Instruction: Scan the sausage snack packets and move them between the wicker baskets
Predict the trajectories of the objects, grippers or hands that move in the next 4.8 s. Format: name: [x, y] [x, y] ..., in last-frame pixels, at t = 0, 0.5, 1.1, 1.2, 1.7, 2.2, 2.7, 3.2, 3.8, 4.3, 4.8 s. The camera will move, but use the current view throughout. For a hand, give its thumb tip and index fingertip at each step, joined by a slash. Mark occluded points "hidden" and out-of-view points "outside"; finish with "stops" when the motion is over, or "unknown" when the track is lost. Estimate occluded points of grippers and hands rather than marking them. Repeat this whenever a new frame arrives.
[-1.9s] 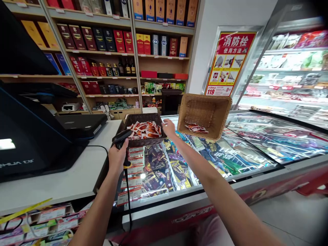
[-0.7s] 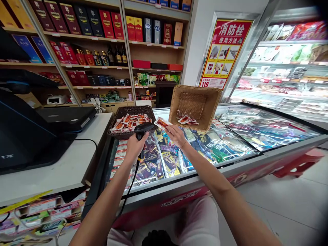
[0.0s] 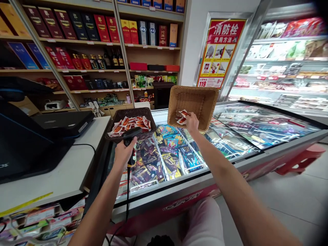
black handheld barcode scanner: [131, 135] [117, 139] [119, 138] [123, 137] [150, 133] [142, 135] [109, 133] [125, 136] [150, 135] [129, 132] [117, 136]
sausage snack packet: hidden hidden [145, 121] [149, 122] [166, 126] [185, 121] hidden hidden hidden hidden hidden
sausage snack packet: hidden hidden hidden hidden hidden hidden hidden [151, 120] [168, 129] hidden hidden
left hand: [137, 138]/[133, 144] [123, 140]/[121, 147] [127, 139]/[124, 146] [130, 139]/[127, 146] [156, 138]/[151, 144] [148, 139]/[143, 144] [116, 134]/[116, 141] [133, 139]/[130, 144] [156, 139]/[151, 145] [135, 134]/[131, 140] [123, 138]/[121, 144]
right hand: [186, 117]/[182, 117] [142, 133]/[140, 130] [143, 123]/[146, 116] [147, 120]/[152, 117] [168, 122]/[171, 123] [186, 119]/[186, 120] [143, 123]/[146, 123] [157, 118]/[155, 123] [177, 131]/[174, 132] unknown

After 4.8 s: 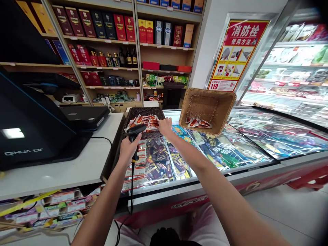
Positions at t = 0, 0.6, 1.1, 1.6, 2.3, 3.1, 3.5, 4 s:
black handheld barcode scanner: [135, 132] [157, 133] [174, 134] [149, 135] [131, 137] [163, 136] stops
sausage snack packet: hidden [177, 124] [188, 129] [202, 116] hidden hidden hidden hidden
sausage snack packet: hidden hidden hidden hidden [160, 118] [185, 135] [187, 138] [188, 136]
left hand: [141, 134]/[138, 140] [163, 137]/[157, 142] [179, 138]/[172, 143] [155, 138]/[149, 143] [136, 138]/[134, 144] [170, 139]/[163, 144] [173, 142]/[165, 147] [171, 142]/[163, 146]
right hand: [159, 125]/[159, 127] [185, 124]/[183, 125] [196, 130]/[194, 130] [203, 119]/[203, 115] [162, 116]/[161, 119] [190, 143]/[188, 146] [196, 144]/[196, 148] [195, 141]/[197, 143]

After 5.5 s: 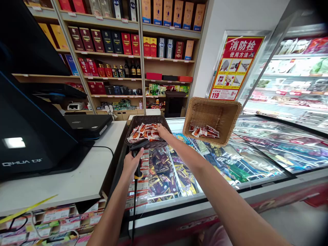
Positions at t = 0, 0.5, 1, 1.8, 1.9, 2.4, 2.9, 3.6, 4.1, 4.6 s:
black handheld barcode scanner: [138, 146] [155, 139] [163, 142] [148, 139] [140, 137] [140, 139] [149, 140] [165, 144] [167, 145] [135, 138]
sausage snack packet: hidden [179, 136] [184, 135] [198, 130] hidden hidden hidden hidden hidden hidden
sausage snack packet: hidden hidden hidden hidden hidden hidden [183, 134] [188, 138] [188, 138] hidden
left hand: [145, 148]/[140, 154] [161, 142]/[156, 147] [170, 145]/[164, 150] [156, 140]/[152, 145] [146, 137]/[144, 143] [147, 139]/[146, 145] [157, 141]/[152, 147] [172, 149]/[165, 155] [173, 150]/[166, 157] [143, 137]/[141, 143]

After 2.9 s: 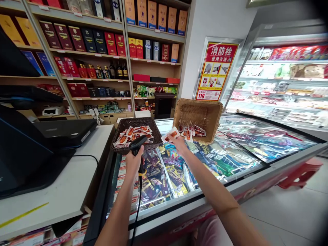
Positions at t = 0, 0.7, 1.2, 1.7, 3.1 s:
black handheld barcode scanner: [137, 144] [154, 148] [155, 148] [121, 143] [153, 147]
sausage snack packet: [171, 135] [176, 139] [177, 139] hidden hidden
left hand: [144, 145]/[141, 151] [160, 152]/[155, 159] [162, 153]/[155, 160] [129, 142]/[128, 149] [159, 152]/[154, 159]
right hand: [167, 134]/[168, 136] [175, 140]/[176, 139] [177, 140]/[177, 140] [159, 129]/[160, 127] [172, 139]/[174, 141]

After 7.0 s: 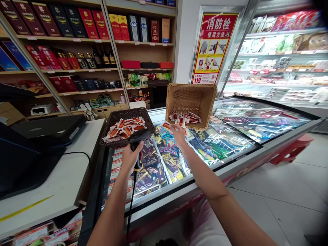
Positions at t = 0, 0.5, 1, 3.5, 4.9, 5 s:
black handheld barcode scanner: [138, 139] [106, 140] [113, 139] [112, 141] [125, 139] [111, 140]
sausage snack packet: [170, 126] [183, 132] stops
sausage snack packet: hidden hidden [134, 127] [172, 130] stops
sausage snack packet: hidden hidden hidden [140, 126] [172, 117] [174, 116]
left hand: [145, 142]/[141, 148] [114, 137]/[115, 144] [120, 138]/[120, 144] [120, 138]/[120, 144] [132, 138]/[130, 144] [120, 137]/[119, 143]
right hand: [169, 124]/[170, 126] [162, 117]/[162, 115] [132, 132]/[133, 131] [146, 123]/[145, 126] unknown

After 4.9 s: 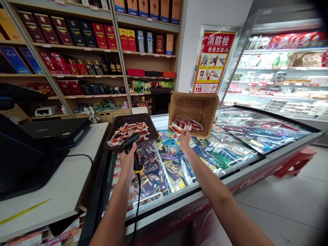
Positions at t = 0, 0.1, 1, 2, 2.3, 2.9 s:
black handheld barcode scanner: [130, 143] [118, 143] [117, 144] [151, 145] [151, 145] [141, 144]
sausage snack packet: hidden hidden [139, 122] [167, 135] [167, 135] hidden
left hand: [138, 142]/[135, 148] [126, 140]/[124, 147] [124, 143]/[125, 148] [157, 150]/[150, 158] [156, 150]/[150, 158] [148, 145]/[144, 152]

